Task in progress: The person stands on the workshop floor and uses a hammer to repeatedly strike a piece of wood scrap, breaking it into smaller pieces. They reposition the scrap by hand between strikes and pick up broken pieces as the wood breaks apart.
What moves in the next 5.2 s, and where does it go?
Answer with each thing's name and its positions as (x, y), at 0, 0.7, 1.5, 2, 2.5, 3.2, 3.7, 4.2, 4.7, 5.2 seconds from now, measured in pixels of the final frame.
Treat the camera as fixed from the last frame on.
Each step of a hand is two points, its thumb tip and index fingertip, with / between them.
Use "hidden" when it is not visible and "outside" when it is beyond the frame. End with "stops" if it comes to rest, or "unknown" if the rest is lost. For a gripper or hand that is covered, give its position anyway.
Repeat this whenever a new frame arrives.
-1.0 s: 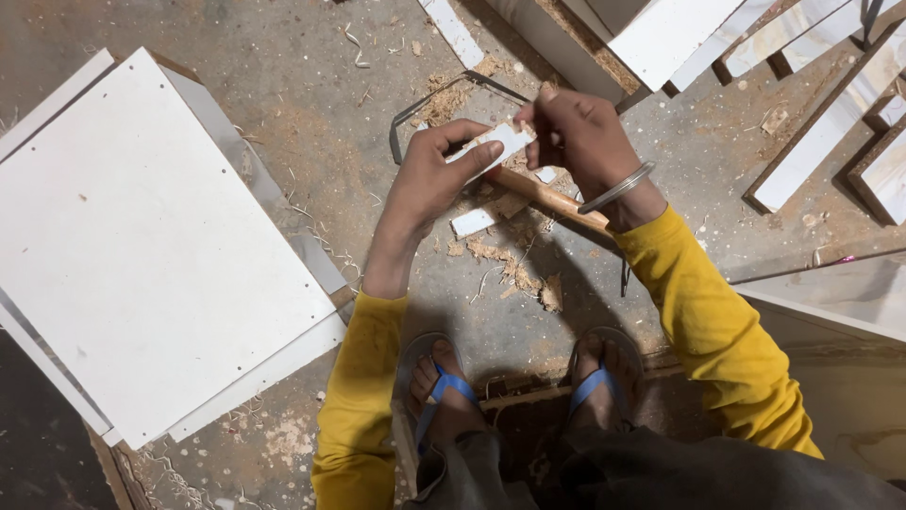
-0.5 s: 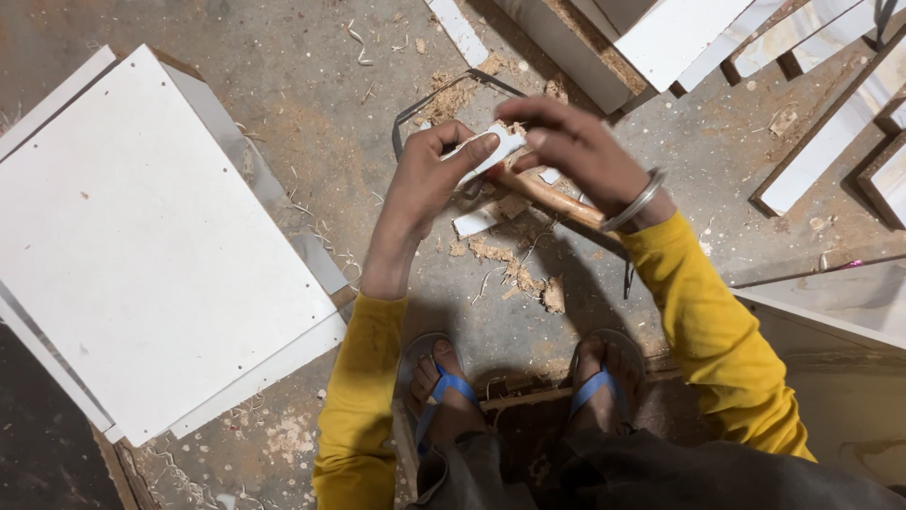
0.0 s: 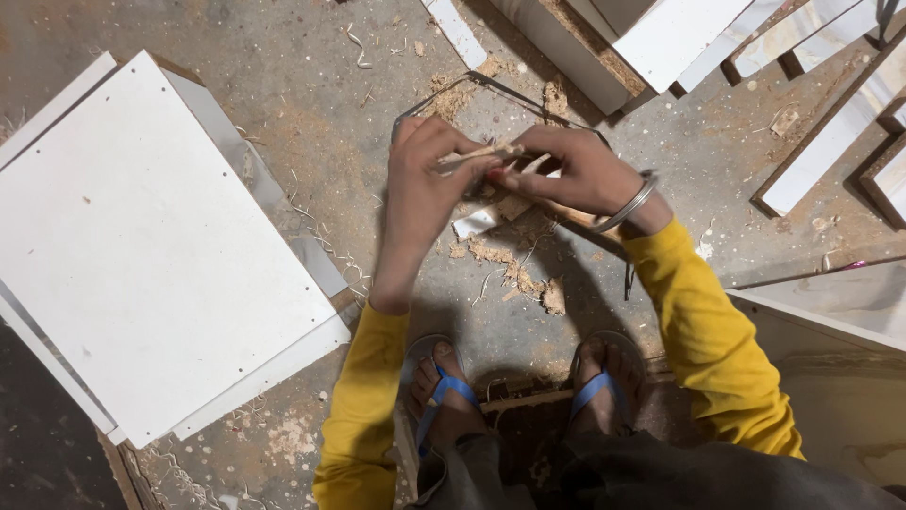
small white laminate scrap: (478, 156) (465, 123) (462, 138) (463, 127) (476, 122) (492, 127) (480, 96) (488, 106) (524, 135) (535, 126)
left hand: (488, 162)/(476, 158) (448, 135)/(459, 124) (439, 145)/(449, 143) (440, 149)/(453, 134) (474, 132)/(477, 124) (485, 127)/(485, 134) (445, 87)/(440, 64) (452, 124)/(443, 124) (544, 173)/(546, 182) (510, 161)/(516, 165)
right hand: (514, 184)/(507, 158) (507, 178)/(485, 116) (488, 172)/(493, 109) (496, 180)/(455, 170) (525, 109)/(511, 60) (518, 152)/(519, 108) (499, 161)/(523, 135) (535, 145)/(532, 92) (533, 134)/(529, 123) (540, 135)/(541, 131)

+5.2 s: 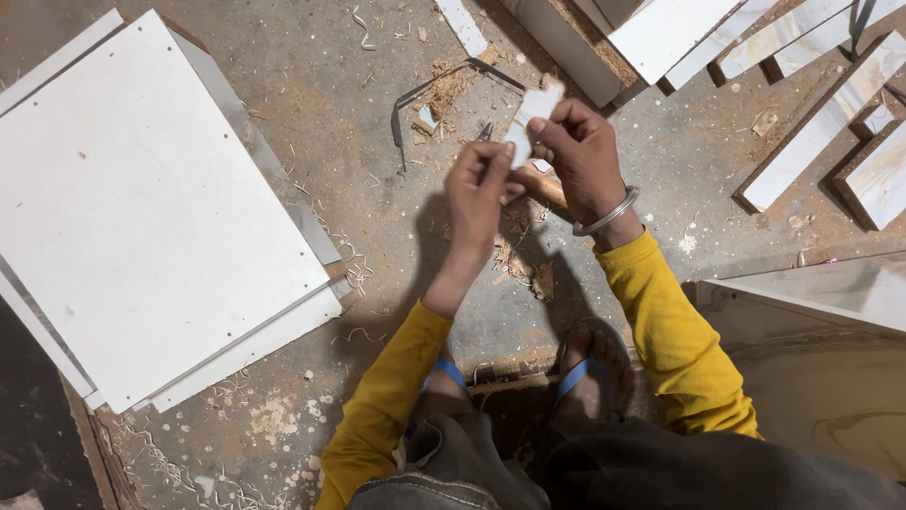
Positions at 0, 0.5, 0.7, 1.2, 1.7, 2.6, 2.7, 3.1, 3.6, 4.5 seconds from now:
wooden-handled hammer with red collar: (545, 190) (545, 190) (545, 190) (532, 176) (588, 189) (650, 269) (653, 272) (660, 240) (607, 155) (636, 139)
small white laminate scrap: (531, 123) (281, 139) (31, 238) outside hidden hidden hidden hidden hidden hidden
long white laminated chipboard strip: (721, 38) (721, 38) (721, 38) (721, 38) (721, 38) outside (752, 34) (705, 66) (505, 5) (525, 41)
left hand: (506, 151)/(511, 156) (306, 166)/(315, 133) (393, 155)/(393, 130) (513, 163)/(514, 151) (517, 160)/(504, 132) (663, 124)/(699, 68) (664, 156)/(674, 100) (577, 225)/(598, 139) (525, 25)/(512, 26) (544, 48)/(540, 58)
right hand: (536, 125)/(537, 123) (514, 149)/(519, 131) (507, 159)/(514, 138) (549, 181)/(552, 149) (582, 212)/(597, 191) (600, 305)/(595, 310) (606, 308)/(604, 315) (606, 274)/(606, 286) (579, 218)/(580, 227) (649, 241)/(673, 226)

